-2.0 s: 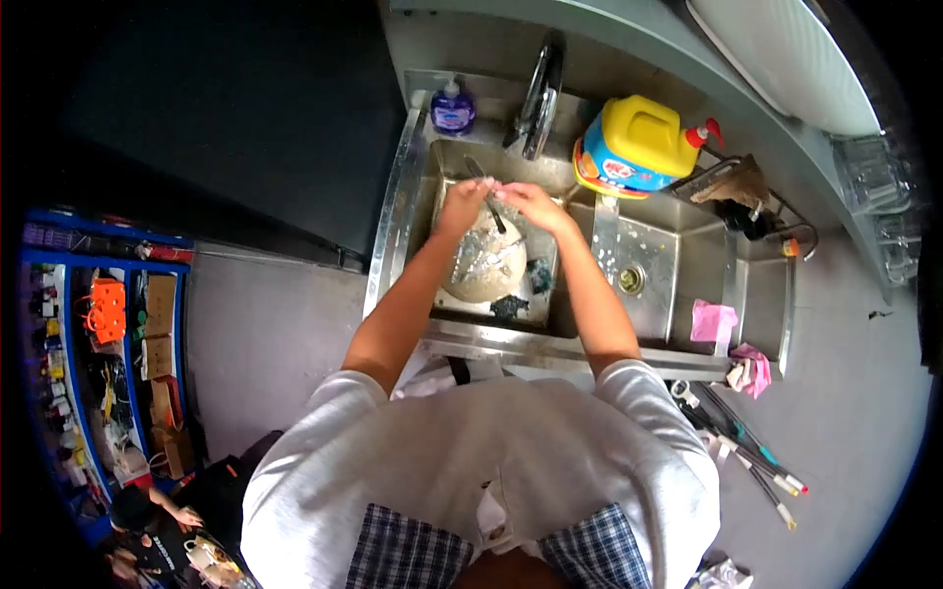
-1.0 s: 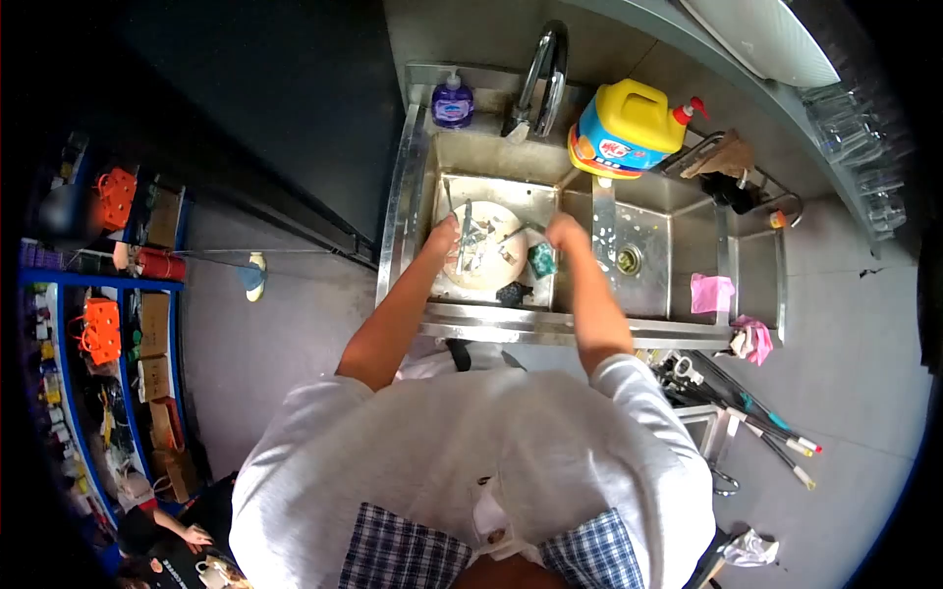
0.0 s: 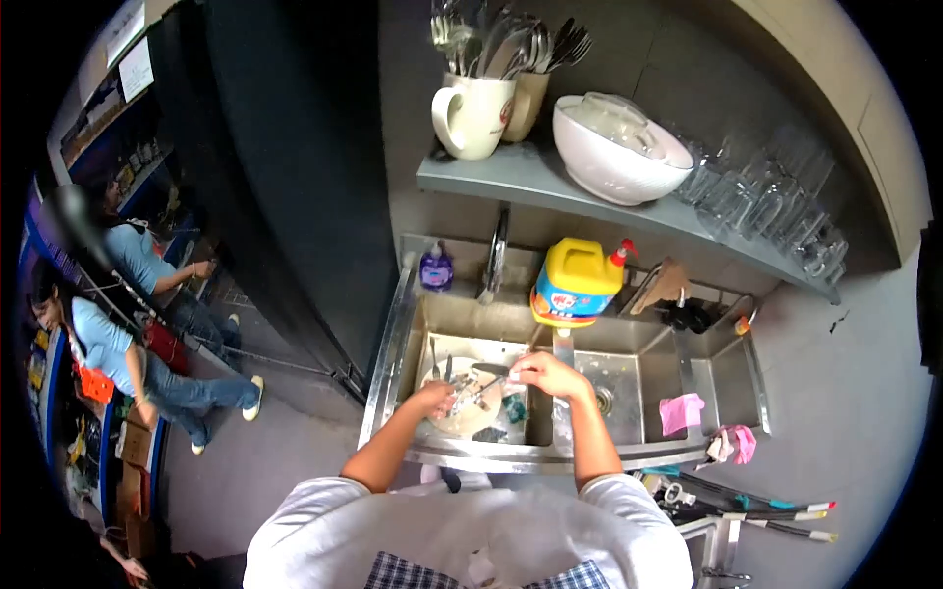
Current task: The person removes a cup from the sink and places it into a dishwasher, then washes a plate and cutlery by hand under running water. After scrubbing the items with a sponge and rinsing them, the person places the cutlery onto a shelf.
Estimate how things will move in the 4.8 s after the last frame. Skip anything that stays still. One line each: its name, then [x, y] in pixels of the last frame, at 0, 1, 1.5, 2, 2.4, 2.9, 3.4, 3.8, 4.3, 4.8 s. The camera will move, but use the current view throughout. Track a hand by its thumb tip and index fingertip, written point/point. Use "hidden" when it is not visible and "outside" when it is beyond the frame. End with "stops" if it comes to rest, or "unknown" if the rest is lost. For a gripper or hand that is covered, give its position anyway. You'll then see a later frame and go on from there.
silver table knife: [504, 371] [561, 46] hidden hidden hidden hidden hidden hidden hidden hidden
silver table knife: [477, 393] [477, 393] [477, 393] [477, 393] [473, 395] [478, 396] [469, 388] [470, 358] [488, 366] [481, 346]
left hand: [454, 389]/[454, 393] [428, 406]/[433, 409] unknown
right hand: [517, 377]/[513, 380] [572, 26]/[575, 33] unknown

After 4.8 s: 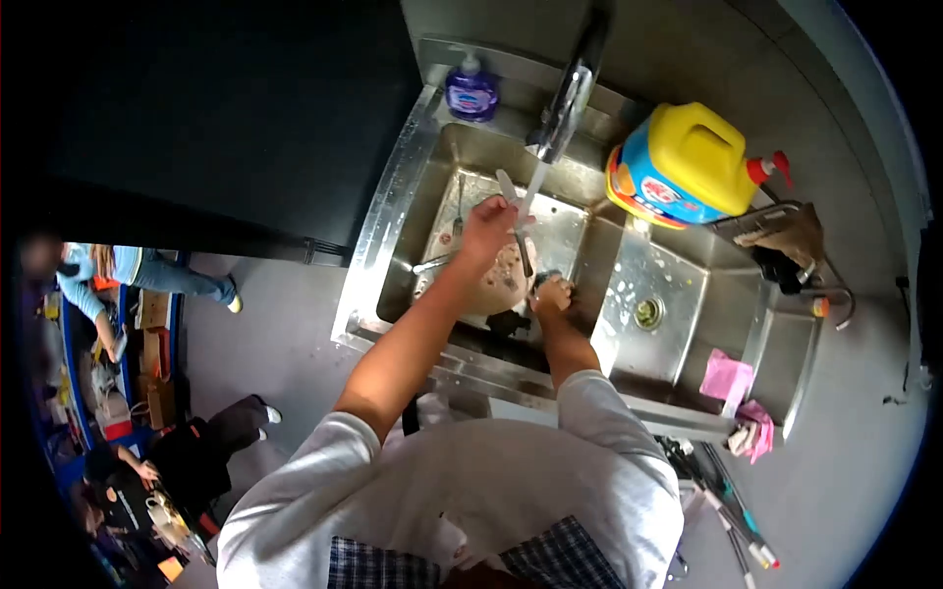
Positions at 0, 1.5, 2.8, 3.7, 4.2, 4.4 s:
silver table knife: [517, 221] [530, 270] [472, 217] [446, 244] [481, 220] [520, 223]
green and yellow sponge: [547, 283] [559, 279] [496, 252] [476, 311] [516, 291] [531, 254]
left hand: [515, 209]/[511, 213] [539, 225]/[529, 235] [475, 205]/[475, 220] [444, 196]/[454, 203] [479, 245]/[491, 251] [495, 255]/[506, 263]
right hand: [544, 286]/[560, 278] [576, 257]/[555, 252] [506, 228]/[511, 241] [452, 296]/[456, 293] [529, 250]/[522, 262] [558, 226]/[539, 229]

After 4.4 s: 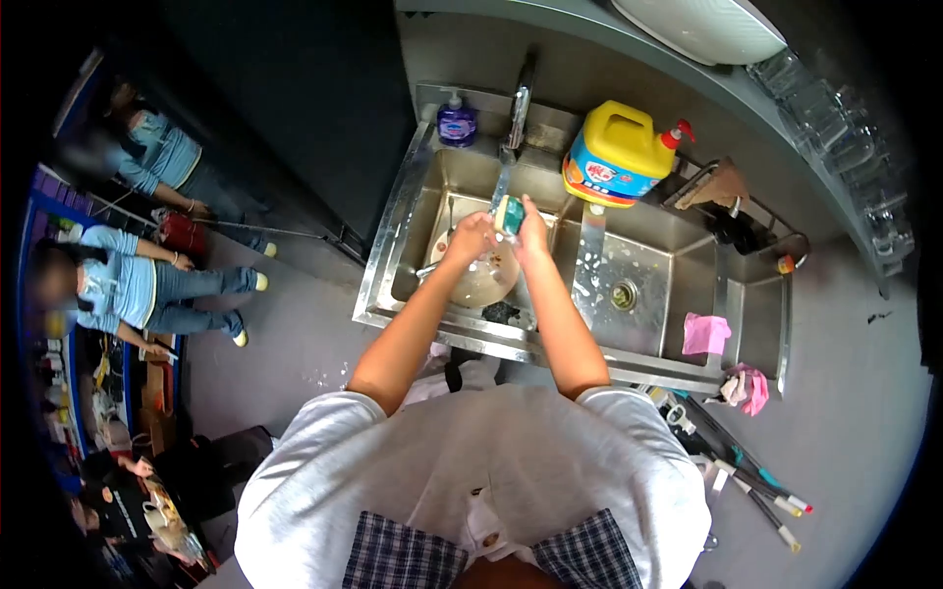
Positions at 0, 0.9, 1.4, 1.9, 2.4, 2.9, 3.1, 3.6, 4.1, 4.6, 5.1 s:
silver table knife: [500, 191] [514, 215] [517, 212] [491, 228] [489, 225] [486, 215] [488, 219] [475, 231] [485, 232] [503, 200] [475, 176]
green and yellow sponge: [510, 216] [532, 192] [559, 182] [590, 257] [601, 246] [590, 260] stops
left hand: [485, 216]/[493, 222] [501, 230]/[503, 234] [489, 237]/[491, 241] [493, 231]/[503, 242] [492, 221]/[497, 230] [488, 207]/[496, 212] [491, 204]/[498, 208] [481, 218]/[486, 225] [488, 213]/[493, 221] [499, 180]/[506, 182] [472, 156]/[471, 160]
right hand: [526, 197]/[513, 202] [530, 184]/[522, 180] [555, 184]/[550, 180] [584, 260]/[598, 258] [584, 232]/[607, 227] [508, 159]/[510, 157] [514, 172]/[516, 171] [492, 185]/[484, 193] [490, 183]/[491, 189] [512, 227]/[503, 231] [497, 210]/[492, 218]

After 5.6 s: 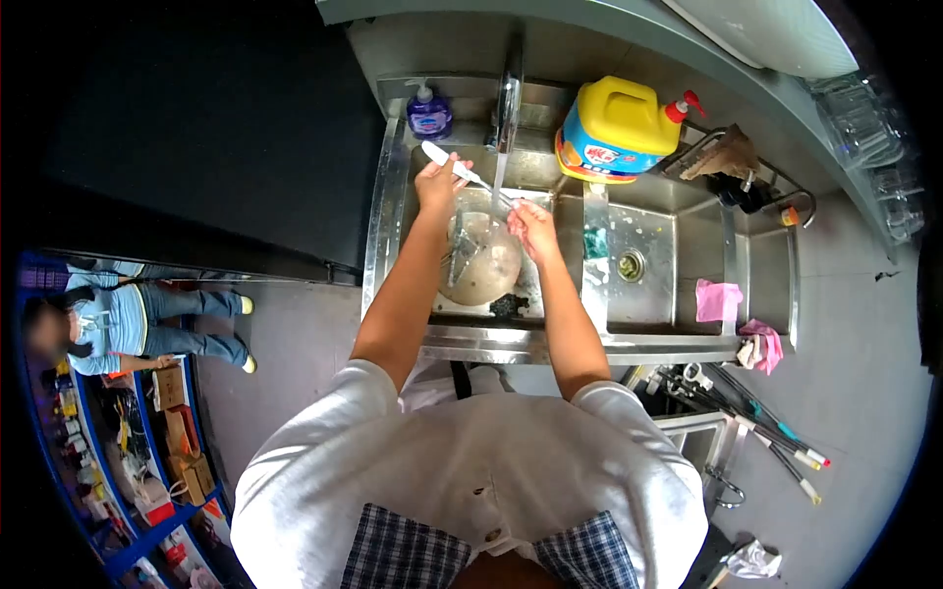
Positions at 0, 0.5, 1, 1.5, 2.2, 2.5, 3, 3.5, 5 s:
silver table knife: [471, 177] [507, 205] [495, 211] [490, 188] [471, 229] [474, 235] [524, 279] [607, 230] hidden
left hand: [456, 157]/[455, 160] [468, 209]/[471, 211] [486, 214]/[496, 211] [494, 221]/[486, 225] [451, 237]/[446, 237] [460, 236]/[451, 230] [420, 255]/[424, 254] [431, 288]/[436, 281] [430, 295]/[430, 294]
right hand: [517, 205]/[511, 205] [544, 199]/[539, 197] [500, 187]/[506, 187] [521, 156]/[514, 154] [500, 218]/[502, 212] [486, 248]/[489, 246] [515, 274]/[507, 280] [596, 287]/[603, 286] unknown

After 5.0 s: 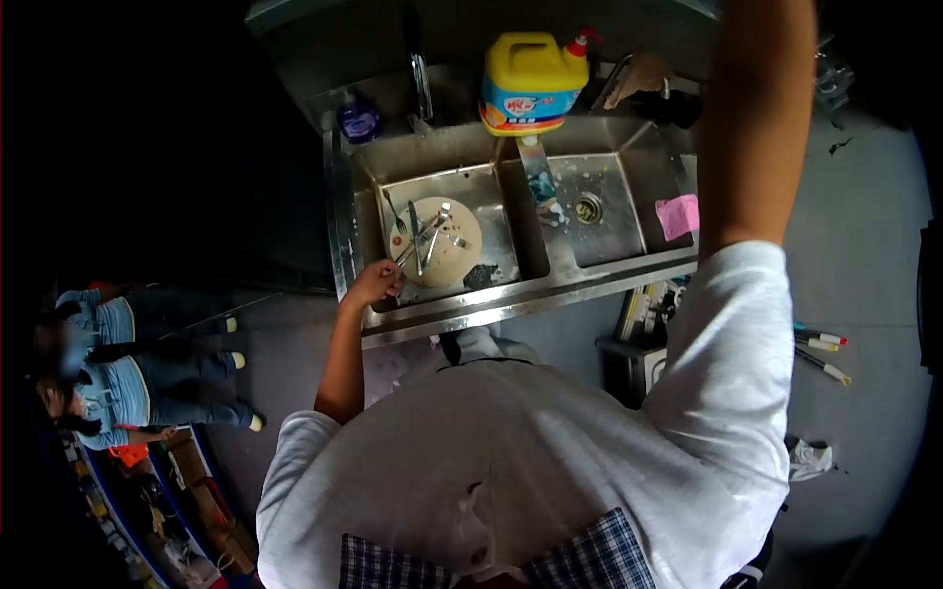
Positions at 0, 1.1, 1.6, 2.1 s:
silver table knife: [415, 234] [415, 228] [435, 184] [434, 183]
green and yellow sponge: [542, 187] [520, 225] [450, 196] [431, 187]
left hand: [398, 274]/[399, 274] [420, 258]/[415, 261] [434, 222]/[437, 232] [431, 227]/[433, 238]

